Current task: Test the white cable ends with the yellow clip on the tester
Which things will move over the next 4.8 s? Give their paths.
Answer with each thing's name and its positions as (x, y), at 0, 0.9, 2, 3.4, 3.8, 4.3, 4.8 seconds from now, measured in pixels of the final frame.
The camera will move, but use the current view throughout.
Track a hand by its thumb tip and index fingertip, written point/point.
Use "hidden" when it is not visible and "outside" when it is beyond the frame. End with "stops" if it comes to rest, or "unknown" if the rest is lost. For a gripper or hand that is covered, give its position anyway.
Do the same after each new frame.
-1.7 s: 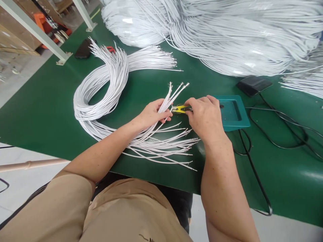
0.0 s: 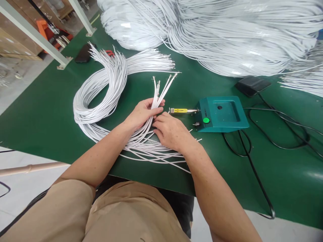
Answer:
bundle of white cables: (154, 106) (152, 107) (153, 104) (156, 106) (155, 106) (157, 110) (161, 109)
left hand: (165, 110)/(165, 102) (162, 118)/(156, 111) (165, 108)/(161, 106) (170, 113)/(164, 112) (169, 112)/(162, 111) (170, 113)/(173, 104) (171, 115)/(171, 106)
right hand: (154, 129)/(153, 127) (180, 108)/(173, 108) (158, 112)/(166, 119) (170, 105)/(170, 105) (176, 100)/(173, 104) (178, 108)/(176, 108) (188, 110)/(182, 109)

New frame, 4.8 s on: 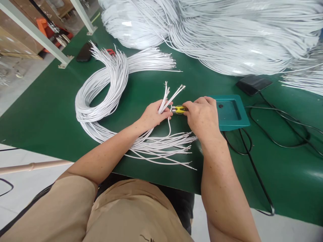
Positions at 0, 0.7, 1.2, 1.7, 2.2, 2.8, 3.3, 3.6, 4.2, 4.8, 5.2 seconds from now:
bundle of white cables: (163, 108) (162, 108) (159, 106) (158, 104) (160, 106) (162, 105) (157, 102) (152, 102) (156, 104) (157, 104) (159, 106)
left hand: (173, 113)/(172, 104) (172, 115)/(172, 109) (171, 111)/(169, 110) (171, 110)/(166, 103) (174, 113)/(166, 107) (170, 108)/(171, 105) (167, 102)/(168, 103) (168, 104)/(158, 103) (171, 110)/(160, 106) (171, 111)/(163, 108) (170, 112)/(173, 102)
right hand: (190, 108)/(183, 108) (207, 100)/(211, 90) (156, 129)/(158, 132) (174, 107)/(172, 115) (174, 107)/(171, 110) (187, 94)/(182, 98) (167, 101)/(171, 114) (168, 103)/(168, 111) (170, 103)/(168, 105) (169, 105)/(170, 104) (170, 110)/(174, 113)

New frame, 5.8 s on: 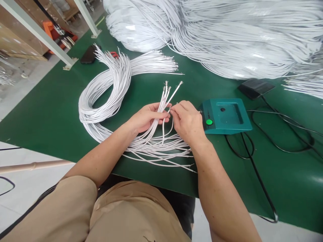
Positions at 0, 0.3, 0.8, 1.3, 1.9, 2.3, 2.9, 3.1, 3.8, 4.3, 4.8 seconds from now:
bundle of white cables: (161, 108) (166, 111) (164, 111) (167, 112) (162, 109) (157, 105) (160, 109) (160, 109) (157, 107) stops
left hand: (169, 116)/(171, 107) (176, 117)/(176, 110) (173, 117)/(171, 110) (173, 118)/(174, 109) (171, 115)/(170, 106) (167, 107)/(166, 103) (170, 121)/(166, 110) (169, 120)/(163, 111) (169, 116)/(163, 110) stops
right hand: (174, 109)/(172, 115) (191, 110)/(186, 112) (195, 113)/(188, 110) (194, 110)/(188, 112) (206, 101)/(210, 93) (158, 131)/(160, 134) (165, 112)/(168, 116) (170, 109)/(170, 112) (171, 107)/(169, 107) stops

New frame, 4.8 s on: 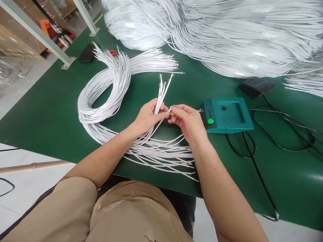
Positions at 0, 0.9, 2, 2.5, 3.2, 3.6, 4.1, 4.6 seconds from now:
bundle of white cables: (158, 106) (157, 106) (165, 108) (165, 109) (161, 104) (166, 107) (166, 108) (162, 107)
left hand: (170, 114)/(163, 111) (170, 112)/(169, 103) (174, 116)/(173, 107) (174, 116)/(173, 109) (169, 109)/(167, 105) (170, 109)/(173, 106) (175, 111)/(172, 112) (175, 115)/(164, 112)
right hand: (171, 107)/(171, 108) (172, 109)/(173, 113) (194, 109)/(187, 112) (211, 102)/(211, 95) (156, 130)/(158, 130) (180, 105)/(177, 105) (176, 106)/(176, 109) (176, 107)/(177, 109)

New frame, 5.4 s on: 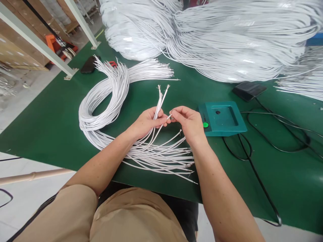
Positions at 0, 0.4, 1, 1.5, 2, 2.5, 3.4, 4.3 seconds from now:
left hand: (169, 119)/(158, 118) (168, 118)/(158, 116) (170, 120)/(162, 118) (168, 118)/(159, 118) (167, 118)/(170, 111) (167, 119)/(169, 109) (169, 121)/(171, 111) (169, 118)/(169, 112)
right hand: (171, 110)/(171, 114) (172, 104)/(168, 112) (169, 113)/(172, 117) (169, 114)/(167, 106) (168, 115)/(169, 116) (167, 113)/(168, 115) (166, 114)/(166, 116) (177, 113)/(176, 112)

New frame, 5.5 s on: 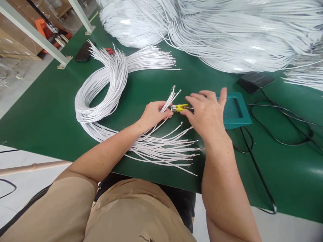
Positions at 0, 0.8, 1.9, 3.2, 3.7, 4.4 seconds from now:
left hand: (172, 114)/(172, 107) (170, 109)/(172, 99) (176, 113)/(168, 109) (178, 113)/(164, 110) (175, 110)/(171, 101) (173, 113)/(174, 100)
right hand: (188, 105)/(185, 101) (182, 104)/(174, 103) (173, 99)/(176, 105) (178, 96)/(171, 101) (175, 102)/(175, 105) (176, 95)/(172, 107)

